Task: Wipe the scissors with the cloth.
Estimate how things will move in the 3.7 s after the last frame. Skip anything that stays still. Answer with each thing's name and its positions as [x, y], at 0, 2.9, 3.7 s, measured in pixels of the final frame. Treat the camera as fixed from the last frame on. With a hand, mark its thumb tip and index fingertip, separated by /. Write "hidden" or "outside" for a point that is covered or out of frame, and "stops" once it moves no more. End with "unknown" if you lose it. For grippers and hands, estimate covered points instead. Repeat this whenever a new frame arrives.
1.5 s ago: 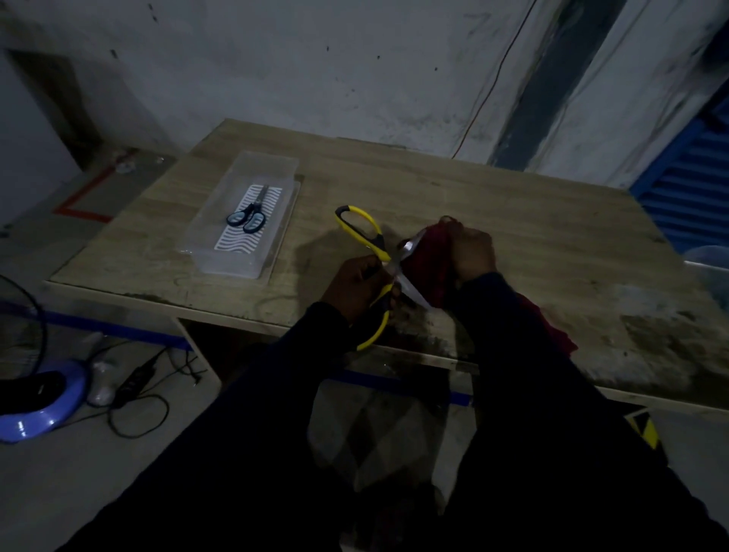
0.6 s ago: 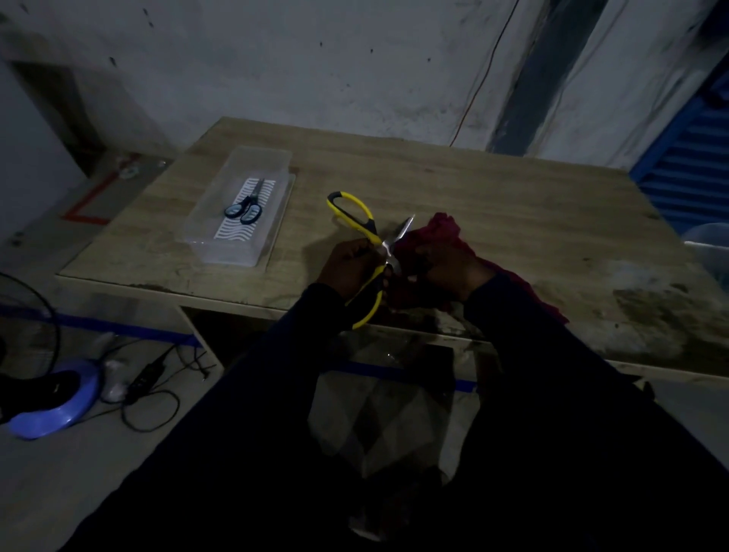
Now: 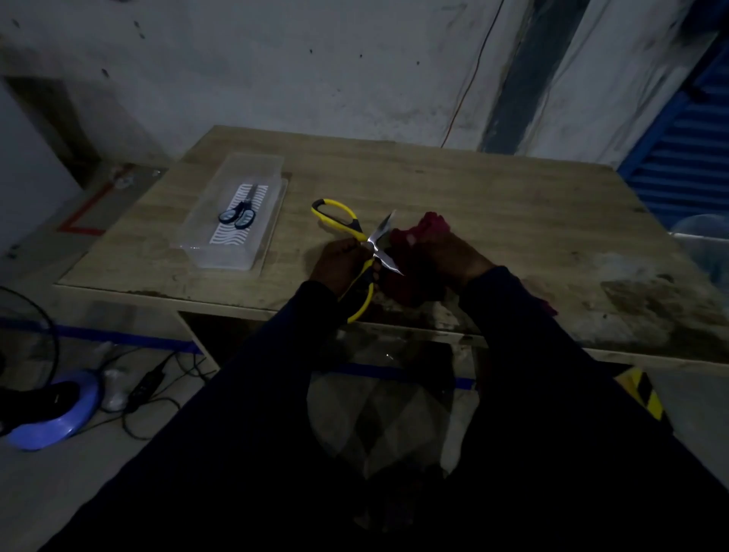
dark red cloth: [415, 253] [413, 242] [425, 234]
right hand: [410, 230]/[411, 250] [412, 213]/[408, 225] [449, 191]/[441, 198]

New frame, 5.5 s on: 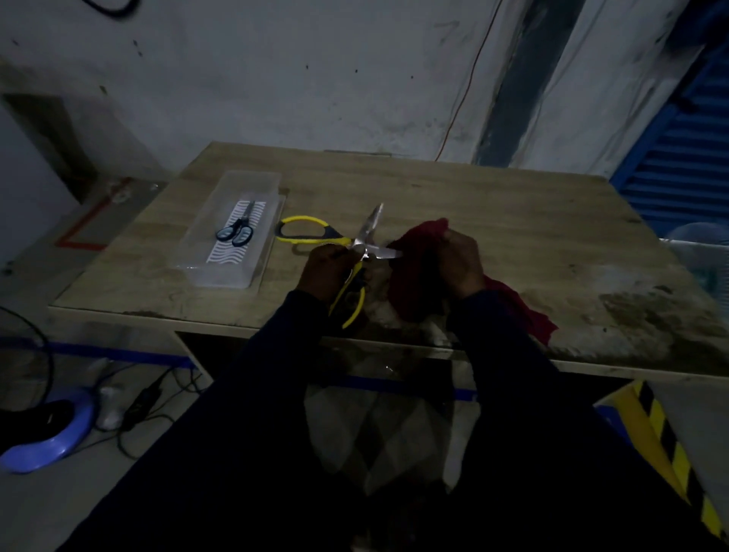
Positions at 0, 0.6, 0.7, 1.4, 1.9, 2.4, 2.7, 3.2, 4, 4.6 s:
yellow-handled scissors: [359, 247] [376, 257] [377, 260] [375, 261] [374, 260] [372, 258] [369, 256] [347, 248] [373, 233] [388, 244]
dark red cloth: [418, 267] [433, 262] [436, 262] [434, 263] [440, 267] [442, 265] [444, 267] [435, 282] [430, 271] [445, 270]
left hand: [363, 247]/[369, 255] [383, 263]/[380, 275] [383, 264]/[379, 277] [383, 262]/[384, 281] [378, 266]/[377, 275] [376, 261]/[374, 276] [377, 261]/[378, 274] [356, 258]/[360, 264] [371, 244]/[379, 234] [383, 251]/[365, 225]
right hand: [420, 239]/[416, 249] [395, 282]/[391, 280] [399, 285]/[392, 280] [403, 288]/[392, 288] [389, 271]/[387, 284] [397, 282]/[395, 273] [393, 274]/[391, 278] [446, 282]/[432, 265] [429, 269]/[419, 251] [427, 279]/[414, 279]

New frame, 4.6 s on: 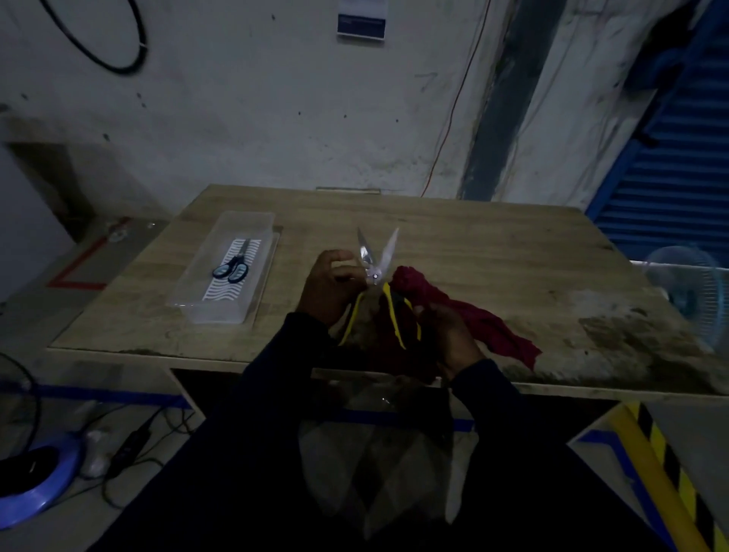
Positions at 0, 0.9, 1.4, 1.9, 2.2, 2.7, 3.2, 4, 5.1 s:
yellow-handled scissors: [376, 278] [368, 278] [350, 260] [376, 286] [383, 292] [383, 298] [382, 304] stops
dark red cloth: [431, 300] [418, 307] [443, 305] [432, 295] [419, 310] [416, 314] [415, 323] [417, 326] [429, 325]
left hand: [371, 285]/[354, 261] [358, 273]/[364, 271] [347, 256]/[358, 269] [366, 300]/[367, 301] [371, 304]/[372, 297] [377, 315]/[370, 313] [383, 320]/[368, 322] [379, 321]/[372, 317] [384, 322]/[375, 318]
right hand: [414, 310]/[402, 310] [409, 294]/[404, 278] [390, 292]/[384, 291] [449, 254]/[440, 262] [420, 265]/[414, 295] [395, 319]/[395, 322] [387, 316]/[393, 321] [395, 317]/[396, 316] [395, 321]/[391, 318]

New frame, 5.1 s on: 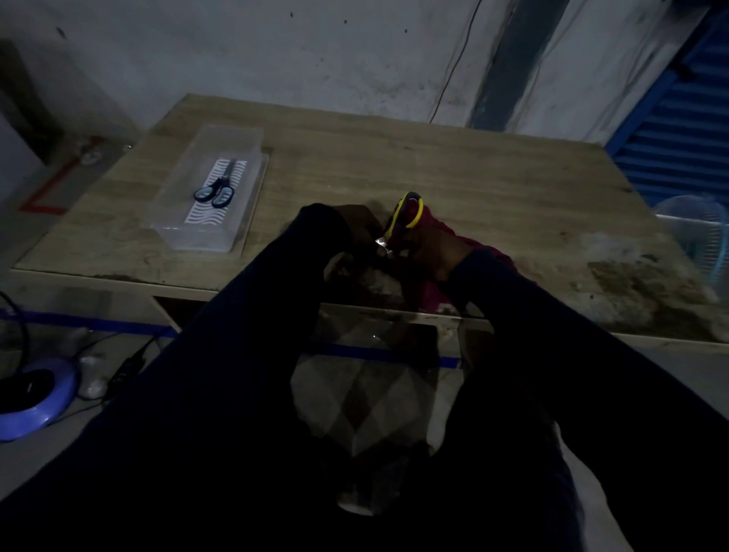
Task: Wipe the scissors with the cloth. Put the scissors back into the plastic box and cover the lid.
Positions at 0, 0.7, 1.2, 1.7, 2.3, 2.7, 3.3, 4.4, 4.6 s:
yellow-handled scissors: [386, 238] [385, 235] [383, 232] [391, 223] [390, 220] [381, 233] [403, 219] [385, 193] [373, 191]
dark red cloth: [431, 262] [428, 260] [426, 259] [453, 260] [469, 259] [443, 233] [457, 238] [595, 259] [595, 259]

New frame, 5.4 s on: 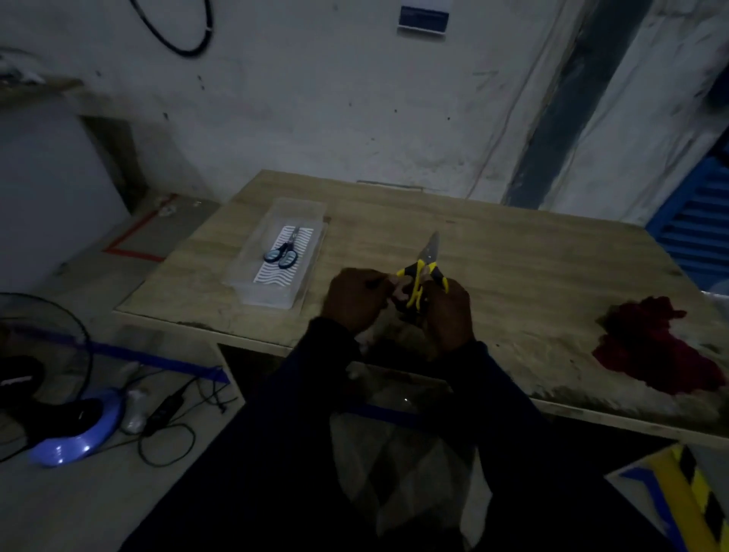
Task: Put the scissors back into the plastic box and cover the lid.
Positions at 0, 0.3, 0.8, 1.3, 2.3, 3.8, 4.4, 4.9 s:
yellow-handled scissors: [423, 273] [338, 248] [446, 280] [451, 275] [420, 297] stops
clear plastic box: [277, 254] [285, 254] [424, 281] [441, 280] [395, 281] [419, 284] stops
clear plastic lid: hidden hidden [385, 263] [416, 263] [485, 265] [418, 278] stops
left hand: [397, 279]/[395, 294] [250, 263]/[225, 256] [401, 304]/[390, 299] [421, 291]/[408, 299] [370, 289]/[362, 304] [386, 287]/[389, 302] [390, 289]/[381, 287] [408, 238]/[403, 218]
right hand: [423, 269]/[408, 281] [342, 244]/[332, 254] [447, 278]/[435, 282] [447, 270]/[435, 278] [487, 302]/[485, 296] [426, 239]/[438, 233] [440, 244]/[447, 227] [448, 314]/[455, 288]

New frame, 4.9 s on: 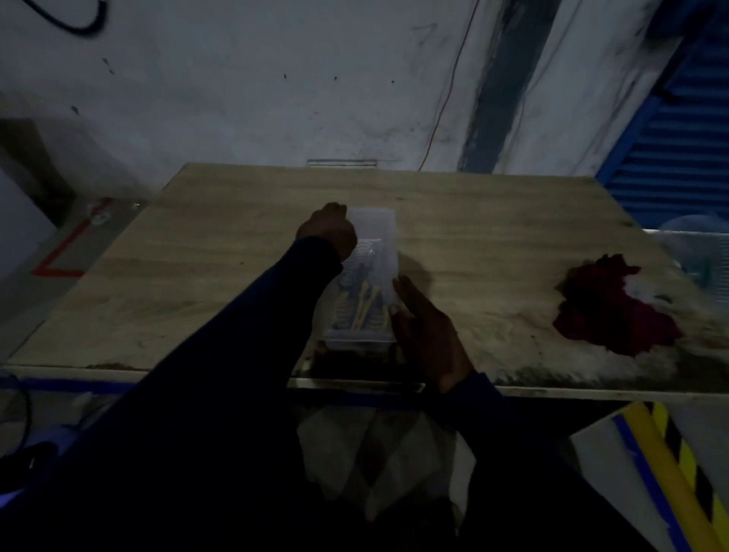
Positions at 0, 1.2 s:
clear plastic box: [362, 280] [241, 276]
clear plastic lid: [362, 273] [243, 263]
left hand: [345, 226]/[337, 203] [247, 288]/[230, 259]
right hand: [392, 310]/[398, 279] [256, 287]/[262, 267]

